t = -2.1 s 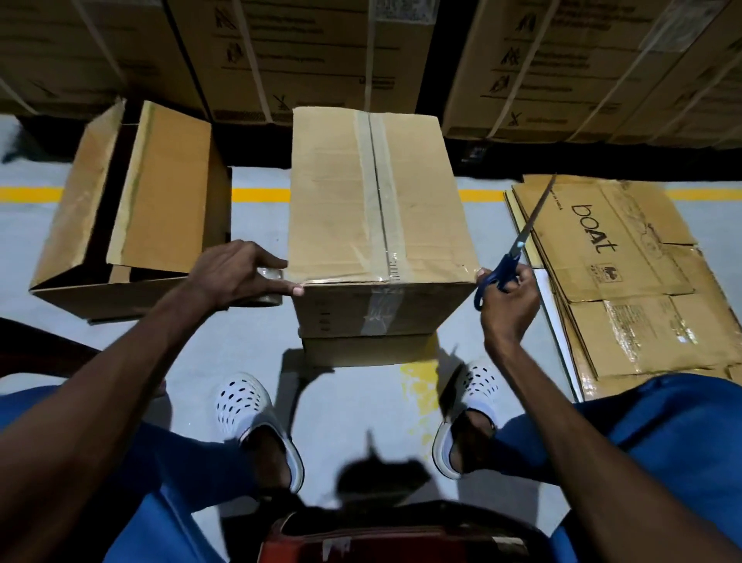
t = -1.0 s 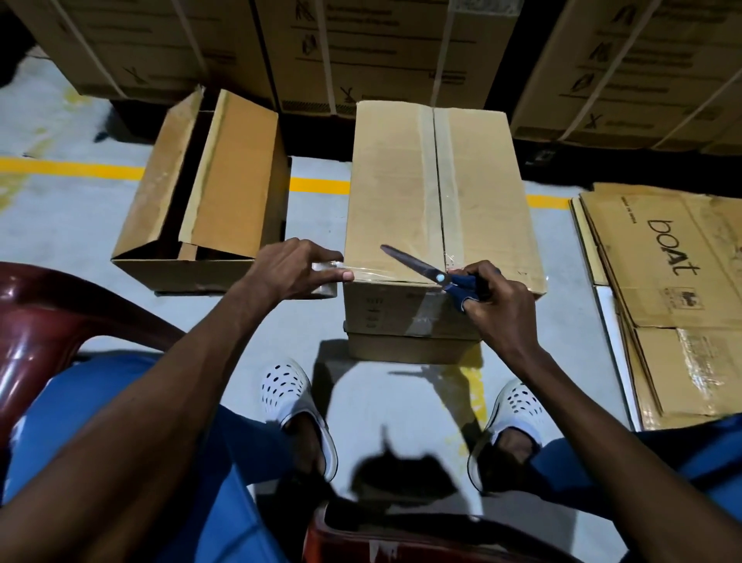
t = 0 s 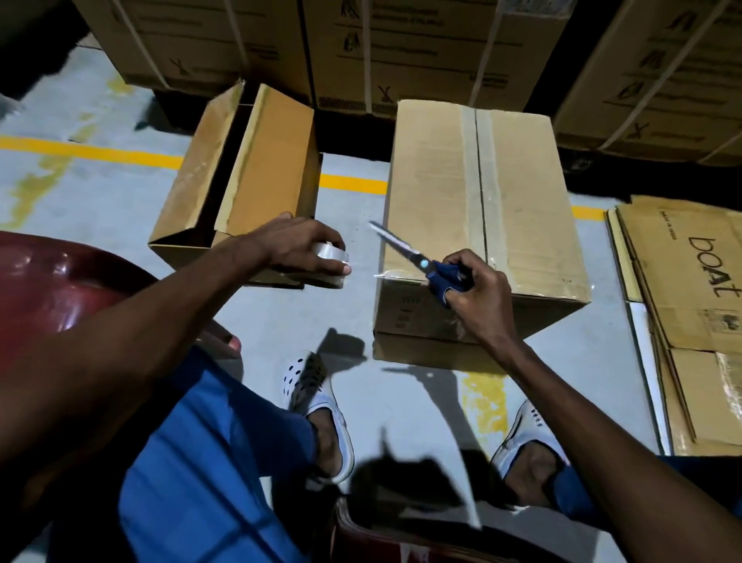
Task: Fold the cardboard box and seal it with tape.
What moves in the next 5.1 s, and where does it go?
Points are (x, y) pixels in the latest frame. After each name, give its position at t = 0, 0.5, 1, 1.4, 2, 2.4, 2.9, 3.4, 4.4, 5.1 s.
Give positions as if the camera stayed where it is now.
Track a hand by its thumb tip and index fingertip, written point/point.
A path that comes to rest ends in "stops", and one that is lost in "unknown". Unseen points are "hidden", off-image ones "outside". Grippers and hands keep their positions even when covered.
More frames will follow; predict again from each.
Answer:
blue-handled scissors: (429, 268) (395, 359) (366, 340) (353, 337) (346, 309) (77, 243) (162, 193) (361, 245) (348, 283) (579, 185)
roll of clear tape: (325, 265) (306, 269) (302, 270) (295, 276) (205, 271) outside outside (265, 232) (237, 205) (366, 157)
left hand: (352, 267)/(344, 249) (344, 263)/(347, 253) (341, 266)/(343, 255) (336, 274)/(334, 266) (242, 241)/(240, 236) outside outside (286, 199)/(263, 186) (243, 171)/(217, 159) (399, 123)/(343, 130)
right hand: (437, 288)/(444, 273) (379, 349)/(367, 389) (353, 321)/(338, 370) (328, 328)/(333, 367) (312, 347)/(346, 318) (42, 280)/(126, 254) (174, 245)/(186, 221) (384, 274)/(379, 255) (375, 289)/(370, 274) (559, 193)/(577, 216)

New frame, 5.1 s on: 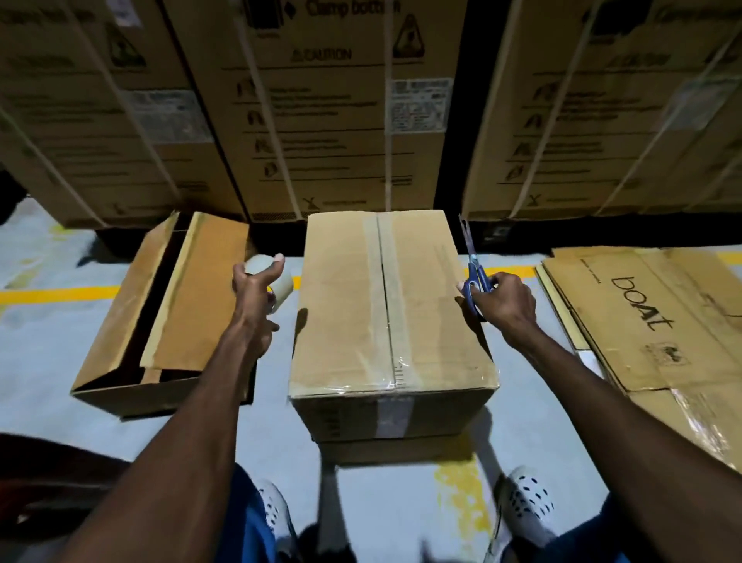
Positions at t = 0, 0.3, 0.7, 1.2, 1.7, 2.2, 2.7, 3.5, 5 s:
AGARO cardboard box: (388, 331) (387, 324) (380, 389) (398, 475) (398, 434) stops
blue-handled scissors: (474, 272) (461, 279) (470, 327) (507, 430) (407, 327) (358, 258) (381, 262) (393, 259) (503, 269)
roll of clear tape: (269, 283) (262, 292) (236, 339) (233, 450) (278, 345) (333, 325) (325, 331) (322, 340) (262, 322)
left hand: (289, 253)/(249, 260) (311, 266)/(261, 266) (297, 319)/(244, 305) (291, 442)/(237, 405) (290, 330)/(276, 320) (354, 297)/(353, 293) (344, 305)/(354, 291) (346, 312)/(362, 297) (286, 286)/(281, 291)
right hand: (459, 281)/(482, 298) (443, 286)/(462, 301) (453, 338)/(478, 358) (492, 441)/(515, 465) (396, 353)/(415, 337) (340, 300)/(358, 268) (363, 291)/(362, 285) (370, 310)/(374, 281) (479, 301)/(487, 296)

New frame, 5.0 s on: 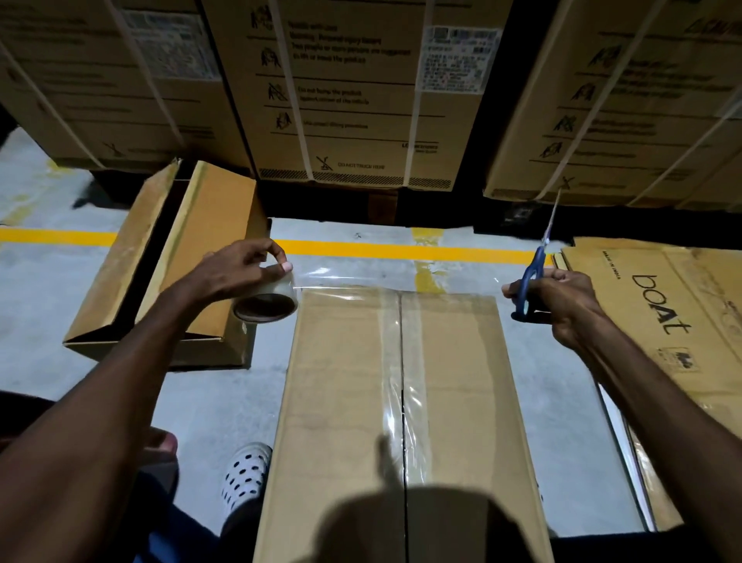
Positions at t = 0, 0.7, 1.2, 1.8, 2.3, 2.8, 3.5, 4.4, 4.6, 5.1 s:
blue-handled scissors: (537, 262) (540, 266) (534, 268) (521, 301) (506, 274) (474, 258) (415, 252) (319, 256) (330, 256) (323, 263)
roll of clear tape: (265, 297) (252, 297) (255, 300) (257, 315) (262, 317) (265, 320) (266, 320) (258, 325) (264, 326) (233, 320)
left hand: (295, 261)/(289, 264) (304, 267)/(288, 277) (307, 273)/(287, 284) (309, 281)/(283, 304) (310, 284)/(282, 307) (312, 282)/(285, 306) (314, 281)/(288, 304) (302, 288)/(291, 309) (296, 303)/(300, 306) (285, 305)/(286, 303)
right hand: (505, 295)/(513, 290) (509, 298)/(517, 295) (502, 302)/(514, 298) (502, 315)/(496, 314) (485, 305)/(502, 287) (466, 299)/(475, 279) (415, 289)/(421, 274) (313, 290)/(332, 278) (326, 297)/(343, 281) (313, 301)/(337, 284)

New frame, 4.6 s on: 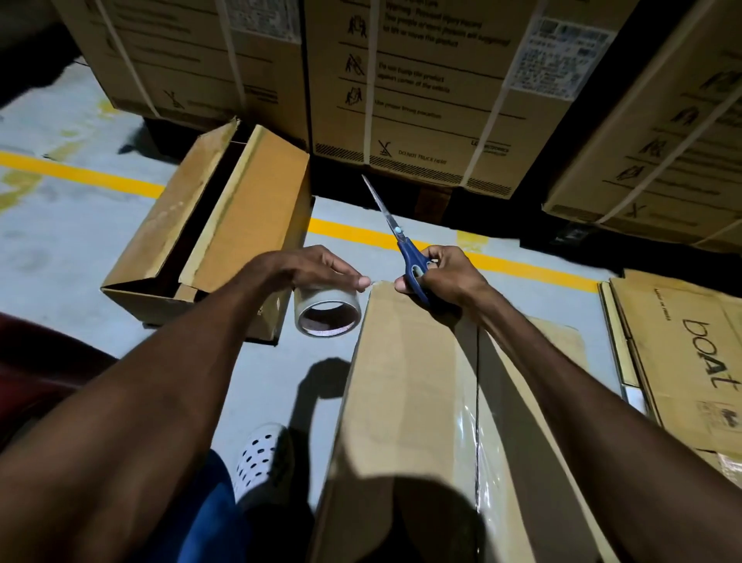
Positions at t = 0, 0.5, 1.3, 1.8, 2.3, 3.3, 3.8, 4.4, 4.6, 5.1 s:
blue-handled scissors: (405, 246) (398, 253) (356, 367) (339, 360) (327, 353) (587, 309) (575, 308) outside outside outside
roll of clear tape: (327, 309) (294, 297) (284, 299) (281, 302) (265, 299) (331, 332) (271, 336) outside outside outside
left hand: (371, 290)/(363, 294) (356, 291)/(347, 287) (343, 273)/(326, 289) (341, 278)/(323, 292) (324, 269)/(304, 287) (367, 289)/(352, 301) (303, 286)/(286, 294) outside outside outside
right hand: (394, 288)/(413, 275) (384, 291)/(405, 277) (361, 333)/(334, 393) (338, 312)/(318, 369) (305, 334)/(314, 372) (551, 321)/(569, 325) (559, 327)/(570, 337) outside outside outside

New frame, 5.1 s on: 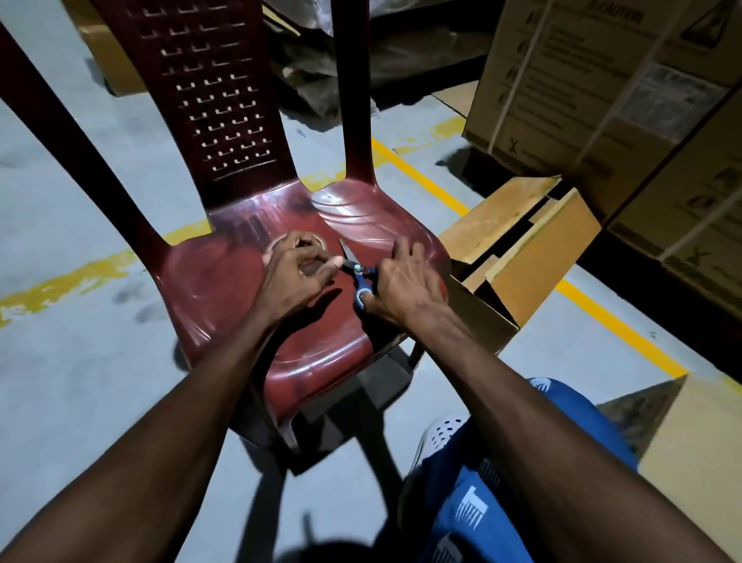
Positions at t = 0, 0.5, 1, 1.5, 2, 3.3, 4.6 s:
AGARO cardboard box: (690, 459) (690, 459) (690, 459) outside outside outside outside
roll of clear tape: (294, 252) (310, 259) (300, 263) stops
left hand: (341, 263)/(334, 266) (339, 271)/(325, 238) (529, 289)/(490, 242) (701, 441)/(632, 385) outside (616, 435)/(618, 441) (631, 443)/(660, 384)
right hand: (363, 289)/(384, 279) (381, 284)/(396, 265) (603, 333)/(612, 312) outside outside outside outside

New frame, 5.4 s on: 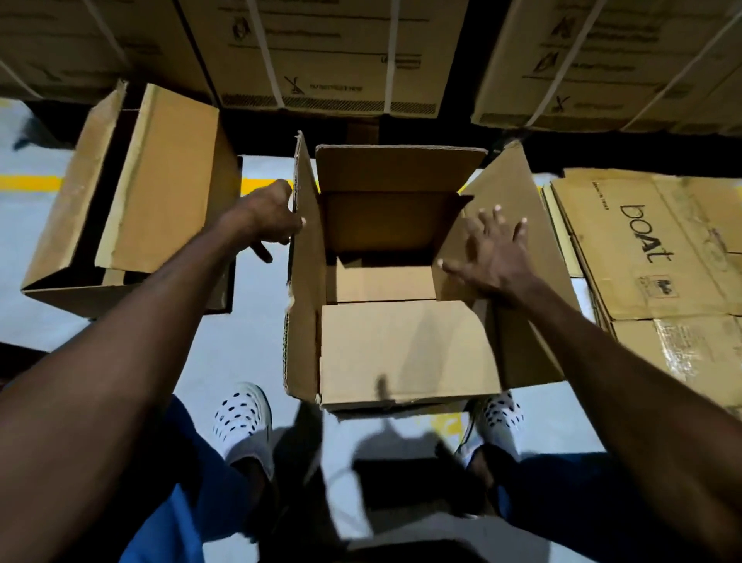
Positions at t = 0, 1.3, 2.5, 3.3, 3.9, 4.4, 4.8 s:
AGARO cardboard box: (400, 284) (382, 292) (267, 117) (125, 160) (121, 129) (121, 129) hidden
left hand: (303, 223)/(293, 198) (354, 337)/(356, 291) (116, 207)/(66, 157) outside (67, 215)/(34, 183) (452, 237)/(429, 202) (614, 309)/(591, 278)
right hand: (439, 260)/(466, 214) (443, 244)/(438, 258) (270, 216)/(321, 155) (75, 181)/(79, 142) (119, 176)/(146, 121) (462, 238)/(484, 214) (630, 337)/(653, 346)

